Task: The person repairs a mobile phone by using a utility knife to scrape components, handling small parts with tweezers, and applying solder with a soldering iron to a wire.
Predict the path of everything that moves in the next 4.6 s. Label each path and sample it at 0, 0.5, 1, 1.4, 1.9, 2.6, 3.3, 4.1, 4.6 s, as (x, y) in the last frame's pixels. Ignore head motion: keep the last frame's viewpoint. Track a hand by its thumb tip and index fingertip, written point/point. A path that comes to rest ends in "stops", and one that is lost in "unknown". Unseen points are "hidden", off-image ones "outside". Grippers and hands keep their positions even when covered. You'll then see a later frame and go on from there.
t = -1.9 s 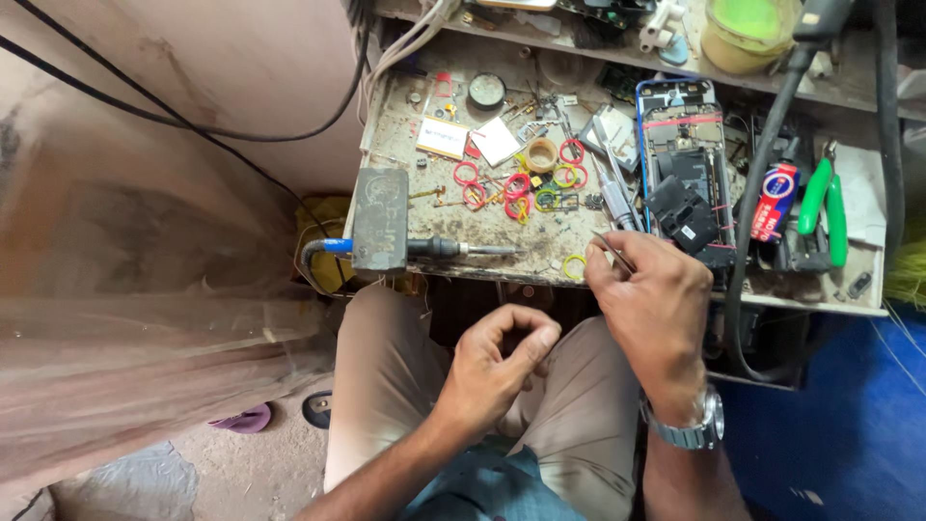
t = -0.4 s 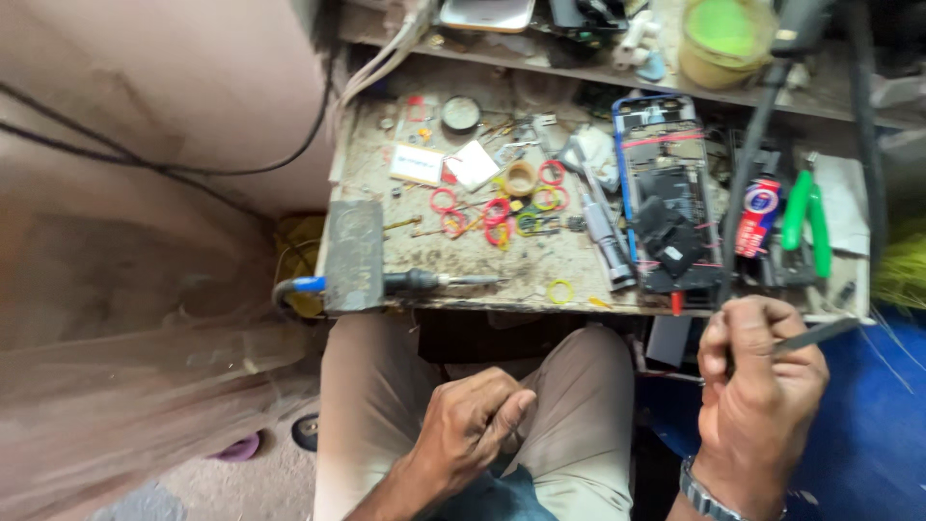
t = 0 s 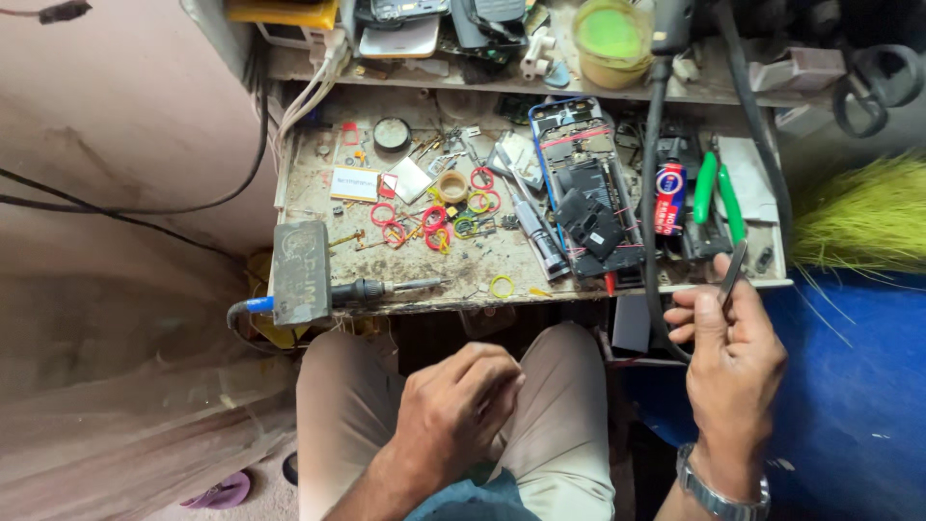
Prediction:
metal tweezers: (732, 275) (714, 259) (581, 242) (534, 198) (483, 151) (716, 222) (725, 187) (736, 143) (805, 214)
opened phone with blue frame: (584, 185) (584, 185) (584, 185) (584, 185) (584, 185) (584, 185) (584, 185) (678, 137) (726, 182)
left hand: (517, 384)/(511, 372) (568, 356)/(560, 345) (552, 401)/(543, 383) (519, 434)/(511, 418) (498, 424)/(489, 411) (565, 306)/(566, 257) (542, 257)/(548, 209) (514, 247)/(516, 224) (584, 263)/(588, 247)
right hand: (702, 292)/(714, 257) (697, 276)/(724, 242) (586, 270)/(598, 257) (512, 180)/(511, 171) (512, 174)/(504, 166) (726, 254)/(724, 200) (556, 245)/(637, 169) (665, 217)/(765, 136) (706, 255)/(809, 184)

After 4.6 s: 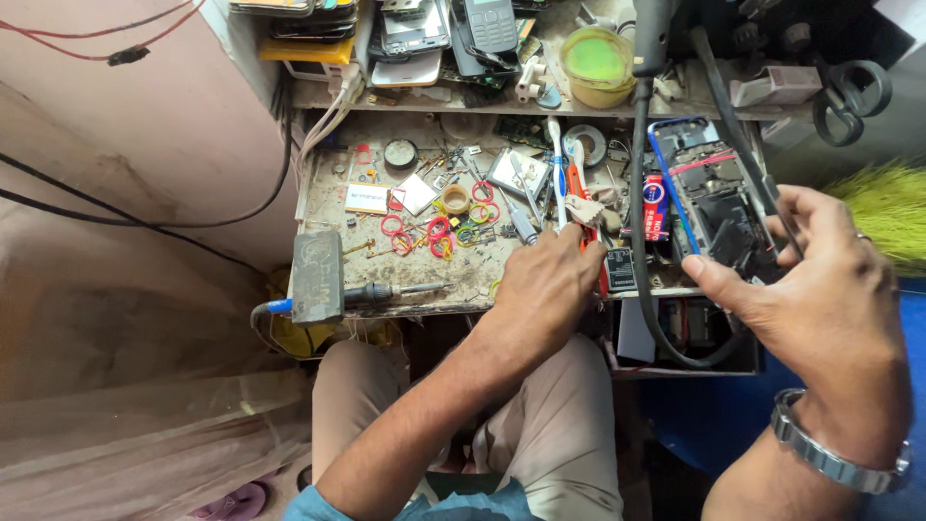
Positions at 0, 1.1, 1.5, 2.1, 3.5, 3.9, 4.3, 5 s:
metal tweezers: (786, 229) (729, 208) hidden hidden (529, 373) (474, 304) (480, 298) (474, 293)
opened phone with blue frame: (709, 200) (666, 195) (574, 196) (574, 208) stops
orange utility knife: (582, 207) (594, 232) (459, 252) (522, 292) (721, 284) (680, 302) (677, 311) (656, 312)
left hand: (579, 277)/(584, 262) (578, 294)/(589, 264) (431, 326)/(422, 304) (503, 375)/(500, 355) (540, 388)/(537, 369) (493, 303)/(476, 284) (495, 296)/(477, 280) (487, 297)/(469, 279)
right hand: (693, 268)/(790, 201) (645, 262)/(734, 192) (559, 250)/(615, 194) (533, 334)/(538, 283) (737, 372)/(714, 336) (667, 360)/(680, 334) (665, 363)/(674, 335) (647, 348)/(656, 315)

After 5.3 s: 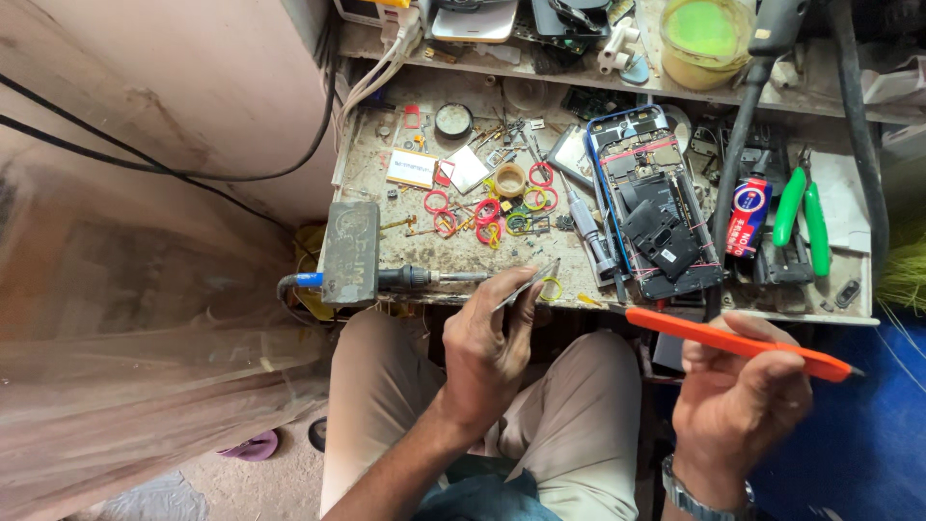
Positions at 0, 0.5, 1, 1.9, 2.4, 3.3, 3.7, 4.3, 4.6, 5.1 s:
metal tweezers: (525, 287) (517, 272) (518, 256) (515, 259) (515, 261) (512, 263) stops
orange utility knife: (741, 344) (650, 332) (621, 335) stops
left hand: (536, 293)/(525, 271) (521, 280)/(523, 261) (506, 272)/(526, 249) (507, 273)/(521, 255) (507, 275)/(519, 260) stops
right hand: (786, 363)/(731, 329) (631, 321)/(643, 304) (596, 320)/(609, 301) stops

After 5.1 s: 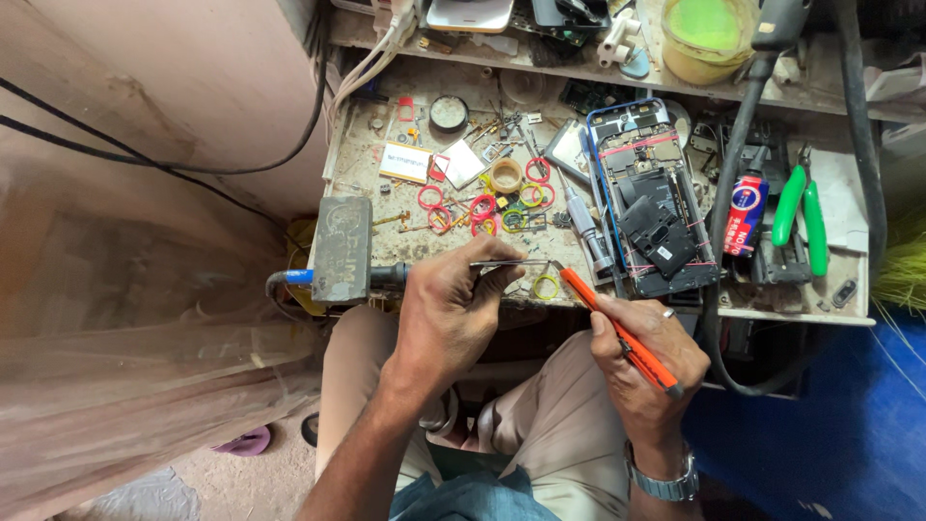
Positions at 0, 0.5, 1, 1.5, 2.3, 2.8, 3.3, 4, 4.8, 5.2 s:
orange utility knife: (621, 330) (620, 329) (618, 330) (619, 328) (620, 331) (618, 332) (618, 331) (618, 330) (616, 330) (650, 335)
right hand: (596, 311)/(605, 299) (595, 308)/(605, 297) (592, 310)/(605, 296) (594, 307)/(604, 296) (595, 308)/(606, 297) (592, 311)/(603, 299) (593, 310)/(603, 299) (593, 310)/(603, 297) (591, 310)/(603, 297) (633, 314)/(644, 299)

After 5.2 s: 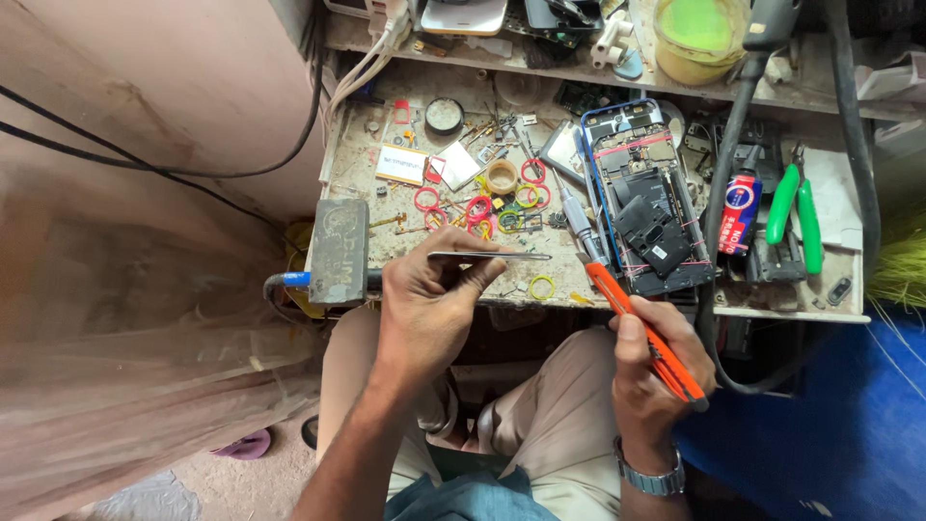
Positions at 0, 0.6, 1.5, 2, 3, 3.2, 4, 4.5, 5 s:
metal tweezers: (489, 255) (506, 245) (523, 233) stops
left hand: (497, 264)/(495, 257) (517, 255)/(511, 249) (524, 244)/(523, 236) stops
right hand: (628, 314)/(639, 298) (631, 322)/(654, 307) (604, 317)/(621, 301) (607, 318)/(622, 299) stops

